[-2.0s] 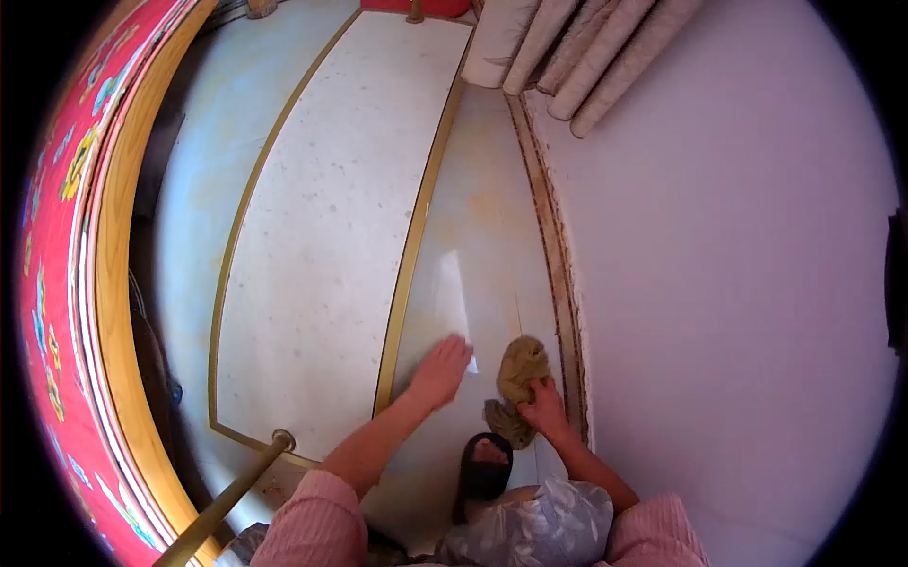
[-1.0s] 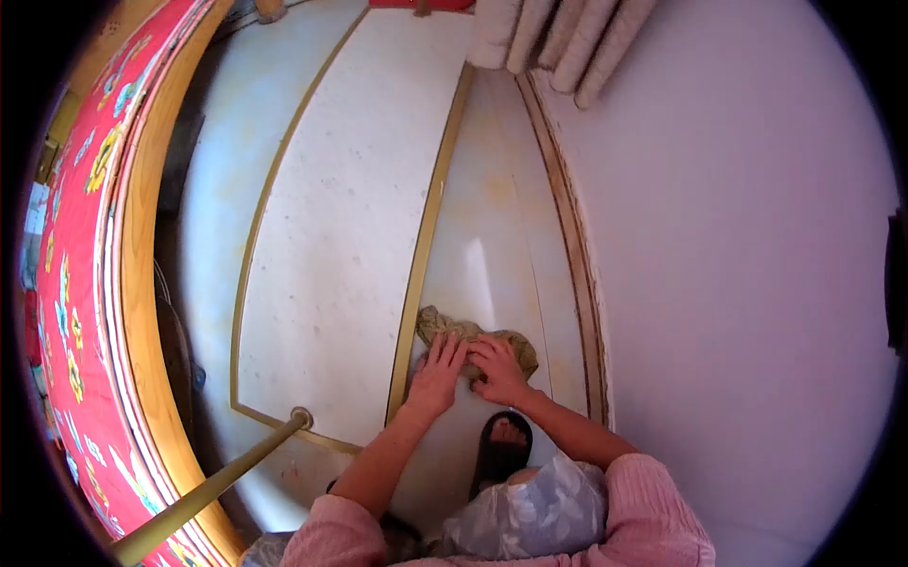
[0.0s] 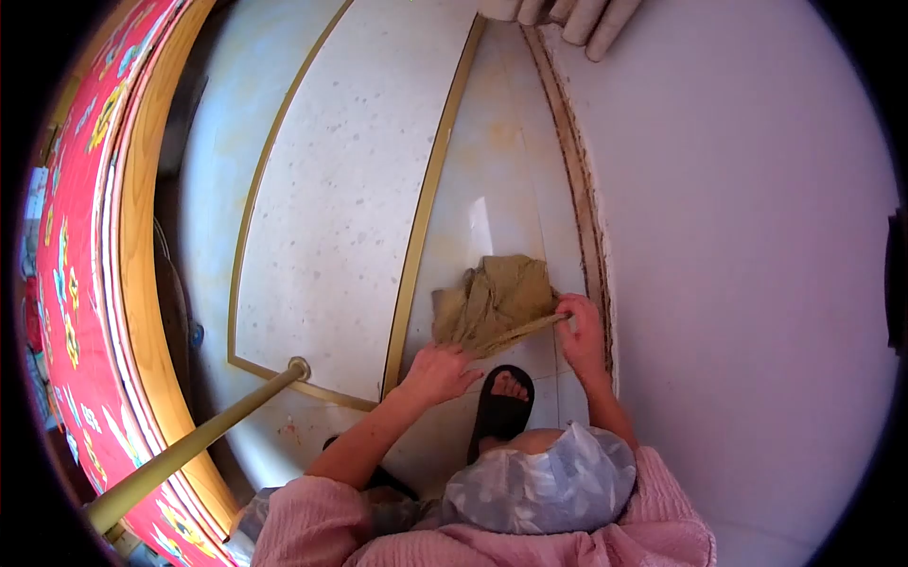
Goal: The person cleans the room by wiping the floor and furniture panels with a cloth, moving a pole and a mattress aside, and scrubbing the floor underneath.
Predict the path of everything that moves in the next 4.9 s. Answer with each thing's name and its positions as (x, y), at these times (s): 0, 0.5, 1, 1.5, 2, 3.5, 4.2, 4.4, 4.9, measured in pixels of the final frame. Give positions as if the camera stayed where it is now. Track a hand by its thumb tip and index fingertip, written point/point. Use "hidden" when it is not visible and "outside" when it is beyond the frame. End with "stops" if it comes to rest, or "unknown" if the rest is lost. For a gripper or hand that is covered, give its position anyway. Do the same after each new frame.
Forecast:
olive-brown cleaning cloth: (497, 301) (510, 304) (543, 305) (541, 290) (513, 279) (501, 306) (500, 250) (497, 240) (505, 81)
left hand: (464, 369)/(469, 359) (489, 333)/(474, 325) (475, 309)/(469, 307) (519, 329)/(516, 306) (451, 277)/(441, 268) (429, 373)/(421, 370) (471, 296)/(472, 262) (470, 283)/(480, 258) (485, 124)/(493, 102)
right hand: (564, 316)/(563, 306) (540, 314)/(530, 312) (589, 295)/(571, 273) (601, 300)/(572, 268) (596, 274)/(592, 256) (579, 340)/(576, 338) (507, 271)/(516, 239) (510, 265)/(511, 239) (517, 106)/(519, 82)

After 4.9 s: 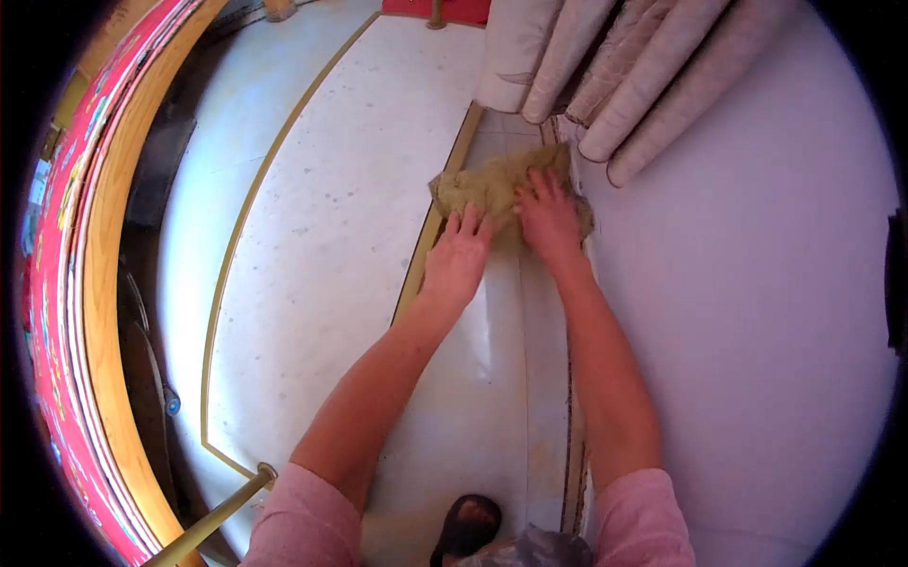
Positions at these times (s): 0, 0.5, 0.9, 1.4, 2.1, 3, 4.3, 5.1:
olive-brown cleaning cloth: (504, 190) (493, 247) (469, 402) (452, 419) (438, 359) (491, 342) (483, 456) (458, 485)
left hand: (473, 250)/(485, 221) (458, 293)/(458, 266) (430, 446)/(431, 428) (427, 453)/(432, 434) (429, 429)/(424, 404) (463, 402)/(479, 376) (414, 469)/(434, 462) (414, 502)/(448, 492)
right hand: (515, 220)/(522, 188) (495, 263)/(519, 223) (470, 425)/(493, 389) (488, 425)/(491, 412) (426, 399)/(421, 368) (508, 361)/(525, 328) outside/(385, 564) (479, 511)/(484, 498)

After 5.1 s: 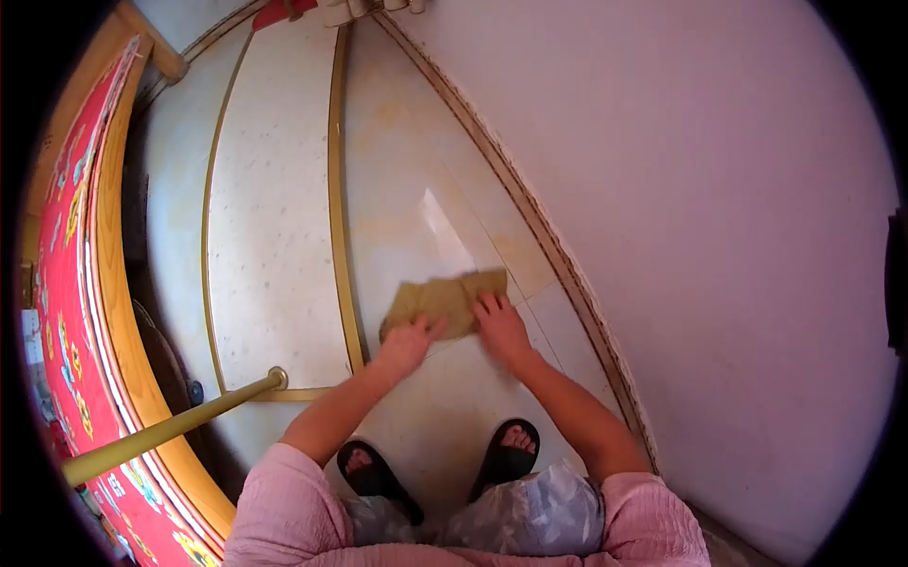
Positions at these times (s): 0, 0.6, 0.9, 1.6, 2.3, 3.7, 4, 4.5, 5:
olive-brown cleaning cloth: (445, 305) (491, 270) (480, 251) (574, 431) (472, 335) (586, 439) (576, 433) (428, 291) (459, 432)
left hand: (416, 348)/(442, 319) (469, 319)/(477, 286) (453, 308)/(465, 275) (553, 445)/(563, 445) (448, 370)/(470, 345) (577, 457)/(577, 454) (563, 430)/(567, 424) (400, 312)/(404, 299) (432, 444)/(439, 435)
right hand: (480, 327)/(476, 307) (524, 283)/(510, 257) (507, 278)/(502, 245) (591, 451)/(595, 435) (513, 366)/(504, 345) (608, 459)/(619, 440) (608, 436)/(603, 418) (467, 314)/(450, 290) (487, 427)/(470, 422)

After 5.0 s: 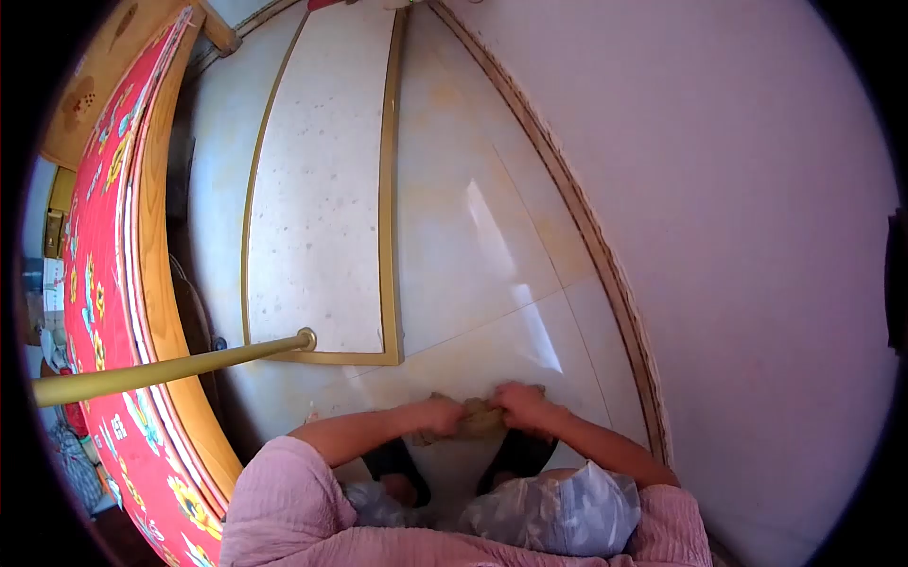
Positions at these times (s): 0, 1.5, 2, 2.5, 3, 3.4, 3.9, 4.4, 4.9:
olive-brown cleaning cloth: (478, 418) (612, 445) (553, 361) (438, 401) (450, 414) (450, 414) (450, 414) (450, 414) (438, 412)
clothes rack with white base and gold poles: (319, 164) (319, 164) (319, 164) (319, 164) (315, 171) (333, 153) (386, 139) (408, 124) (406, 138)
left hand: (451, 424)/(459, 417) (593, 455)/(593, 455) (520, 354)/(529, 352) (330, 361)/(334, 367) (257, 340)/(256, 357) (312, 349)/(308, 365) (447, 329)/(436, 345) (568, 313)/(559, 315) (480, 354)/(476, 318)
right hand: (508, 413)/(492, 407) (616, 475)/(623, 457) (571, 394)/(568, 368) (477, 398)/(478, 394) (464, 386)/(464, 378) (459, 377)/(465, 361) (505, 340)/(524, 324) (509, 362)/(517, 340) (482, 426)/(467, 397)

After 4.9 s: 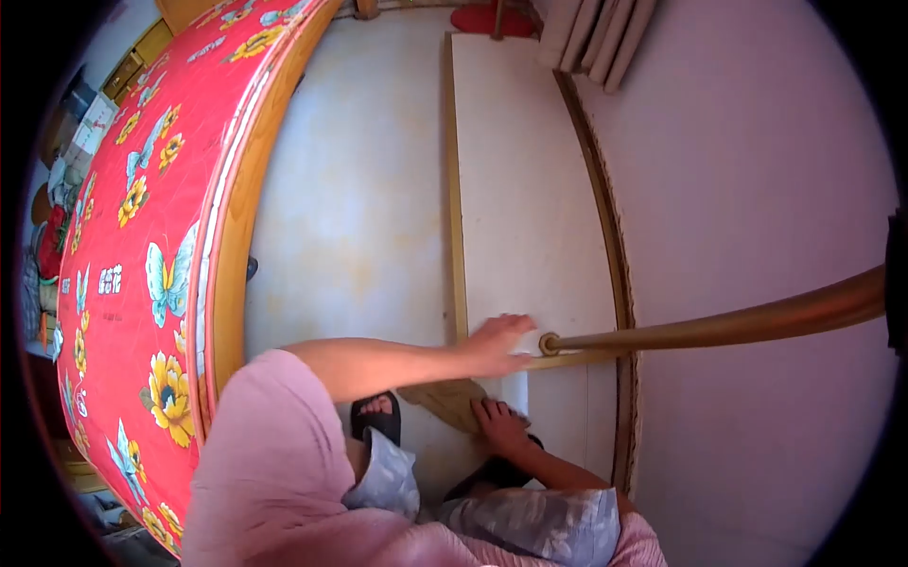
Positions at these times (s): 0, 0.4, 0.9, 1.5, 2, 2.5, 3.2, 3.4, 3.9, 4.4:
olive-brown cleaning cloth: (454, 404) (422, 391) (389, 251) (433, 380) (425, 375) (447, 309) (457, 306) (433, 303) (530, 257) (474, 307)
left hand: (527, 358)/(533, 329) (412, 397)/(428, 381) (386, 290)/(403, 264) (434, 410)/(447, 408) (415, 401)/(419, 398) (457, 284)/(453, 291) (435, 321)/(459, 314) (417, 304)/(437, 308) (525, 284)/(543, 273) (440, 311)/(466, 310)
right hand: (479, 435)/(477, 405) (448, 406)/(428, 393) (423, 300)/(420, 276) (472, 421)/(466, 404) (435, 419)/(437, 396) (504, 328)/(504, 313) (477, 344)/(478, 315) (459, 339)/(458, 312) (552, 301)/(565, 277) (494, 337)/(494, 313)

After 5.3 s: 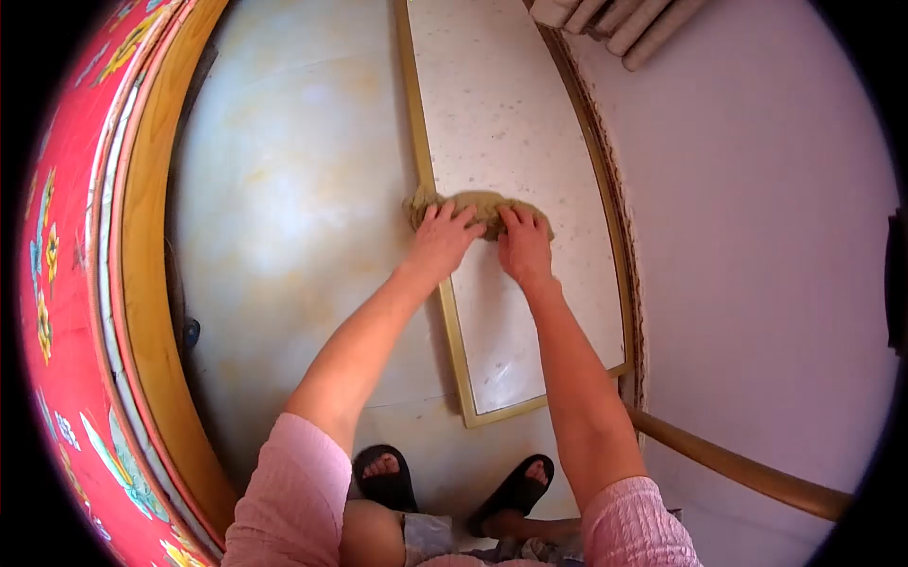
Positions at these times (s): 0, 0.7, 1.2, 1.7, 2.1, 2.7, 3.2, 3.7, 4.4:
olive-brown cleaning cloth: (481, 213) (489, 414) (540, 384) (474, 394) (429, 203) (450, 350) (450, 451) (500, 307) (523, 301)
left hand: (451, 240)/(479, 227) (475, 447)/(488, 435) (549, 418)/(553, 412) (447, 425)/(465, 417) (407, 231)/(418, 211) (436, 379)/(443, 369) (428, 459)/(440, 453) (476, 411)/(480, 401) (496, 333)/(510, 293)
right hand: (507, 233)/(501, 208) (520, 436)/(513, 416) (590, 405)/(599, 385) (494, 411)/(486, 387) (466, 216)/(448, 192) (480, 369)/(461, 348) (476, 436)/(463, 418) (507, 339)/(513, 306) (554, 296)/(558, 272)

